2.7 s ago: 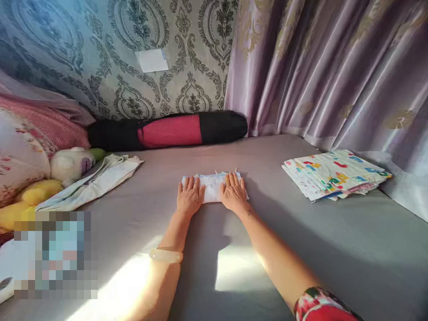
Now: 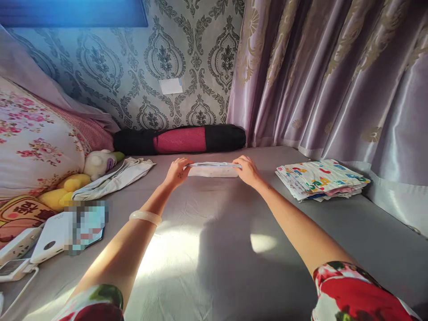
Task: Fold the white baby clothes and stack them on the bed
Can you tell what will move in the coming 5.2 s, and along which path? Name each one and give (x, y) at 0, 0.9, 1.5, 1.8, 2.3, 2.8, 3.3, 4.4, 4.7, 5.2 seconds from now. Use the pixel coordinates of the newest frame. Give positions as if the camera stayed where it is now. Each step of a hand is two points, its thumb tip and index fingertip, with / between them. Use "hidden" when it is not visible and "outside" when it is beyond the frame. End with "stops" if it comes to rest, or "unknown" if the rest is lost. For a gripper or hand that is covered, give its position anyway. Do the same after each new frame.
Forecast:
small folded white baby garment: (213, 169) (213, 194) stops
left hand: (191, 166)/(194, 165) (190, 209)/(198, 208) (211, 192)/(209, 184) (211, 193)/(208, 185) (209, 192)/(207, 185) (207, 190)/(205, 184) (207, 192)/(204, 185) (197, 191)/(192, 184) (194, 189)/(192, 184) (164, 186)/(169, 186)
right hand: (236, 166)/(232, 165) (241, 203)/(233, 204) (214, 193)/(212, 184) (215, 194)/(212, 185) (212, 193)/(210, 184) (215, 191)/(215, 181) (216, 192)/(216, 184) (229, 188)/(233, 181) (229, 188)/(232, 182) (216, 191)/(217, 184)

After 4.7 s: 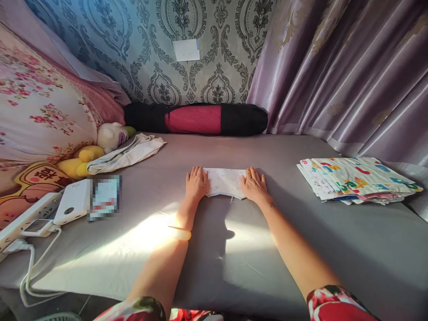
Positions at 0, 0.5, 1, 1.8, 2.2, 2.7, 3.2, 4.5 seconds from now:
left hand: (206, 173)/(204, 168) (175, 167)/(181, 167) (175, 171)/(176, 169) (176, 170)/(177, 168) (175, 169)/(176, 168) (176, 168)/(178, 167) (211, 175)/(210, 169) (218, 178)/(218, 173)
right hand: (244, 177)/(247, 170) (229, 178)/(231, 171) (214, 176)/(217, 169) (201, 177)/(207, 168) (194, 175)/(199, 166) (194, 175)/(197, 168) (220, 176)/(221, 169) (237, 178)/(239, 169)

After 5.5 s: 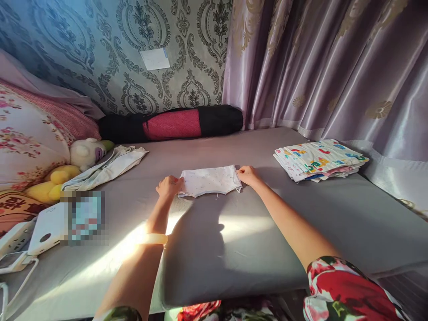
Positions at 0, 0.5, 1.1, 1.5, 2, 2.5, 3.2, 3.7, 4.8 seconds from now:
small folded white baby garment: (209, 180) (209, 180) (244, 169) (292, 159) (320, 149) (316, 153) (312, 158) (308, 156) (308, 156)
left hand: (182, 179)/(179, 184) (189, 178)/(184, 181) (230, 162)/(225, 165) (280, 151)/(276, 155) (308, 148)/(303, 150) unknown
right hand: (239, 173)/(238, 176) (233, 174)/(234, 179) (277, 167)/(278, 170) (328, 152)/(329, 155) (351, 140)/(350, 138) unknown

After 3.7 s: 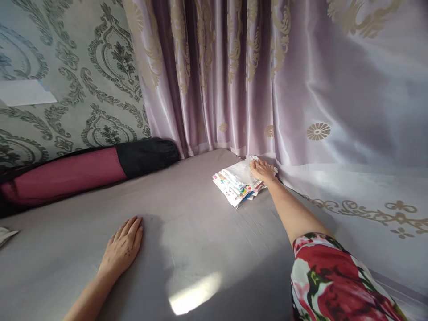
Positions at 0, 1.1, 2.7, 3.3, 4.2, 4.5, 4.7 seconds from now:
white baby shirt with bear print: (5, 235) (5, 235) (5, 235) (5, 235) outside (27, 235) (59, 223)
left hand: (140, 229)/(140, 219) (140, 228)/(142, 218) outside outside outside unknown
right hand: (252, 162)/(254, 160) (229, 169)/(235, 164) (151, 239)/(151, 227) stops

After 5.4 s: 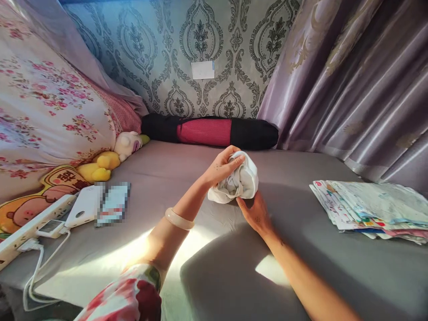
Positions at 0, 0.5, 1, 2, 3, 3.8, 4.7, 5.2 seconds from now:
white baby shirt with bear print: (235, 179) (233, 189) (244, 190) (242, 198) (258, 190) (244, 179) (243, 151) (238, 147)
left hand: (247, 157)/(241, 158) (233, 165)/(232, 162) (235, 179)/(235, 171) (251, 180)/(249, 185) (244, 190)/(239, 191) (212, 152)/(212, 151) (202, 122)/(199, 123) (212, 114)/(206, 115)
right hand: (239, 197)/(247, 186) (264, 189)/(258, 182) (284, 181)/(277, 176) (256, 188)/(252, 185) (281, 175)/(280, 178) (294, 166)/(287, 164) (303, 137)/(297, 137) (302, 126)/(296, 129)

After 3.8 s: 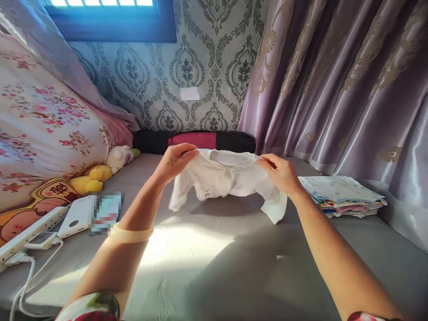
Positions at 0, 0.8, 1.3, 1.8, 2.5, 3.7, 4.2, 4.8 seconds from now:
white baby shirt with bear print: (227, 177) (222, 153) (219, 151) (226, 157) (220, 163) (215, 216) stops
left hand: (200, 153)/(200, 154) (191, 132)/(189, 133) (198, 126)/(194, 127) (198, 125)/(196, 127) (190, 126)/(191, 128) (175, 158)/(177, 160) (194, 178)/(196, 179) (199, 177)/(199, 178)
right hand: (258, 161)/(256, 161) (256, 138)/(256, 140) (257, 133)/(257, 135) (255, 135)/(257, 140) (257, 133)/(255, 137) (246, 158)/(248, 162) (236, 180)/(237, 182) (233, 179)/(233, 181)

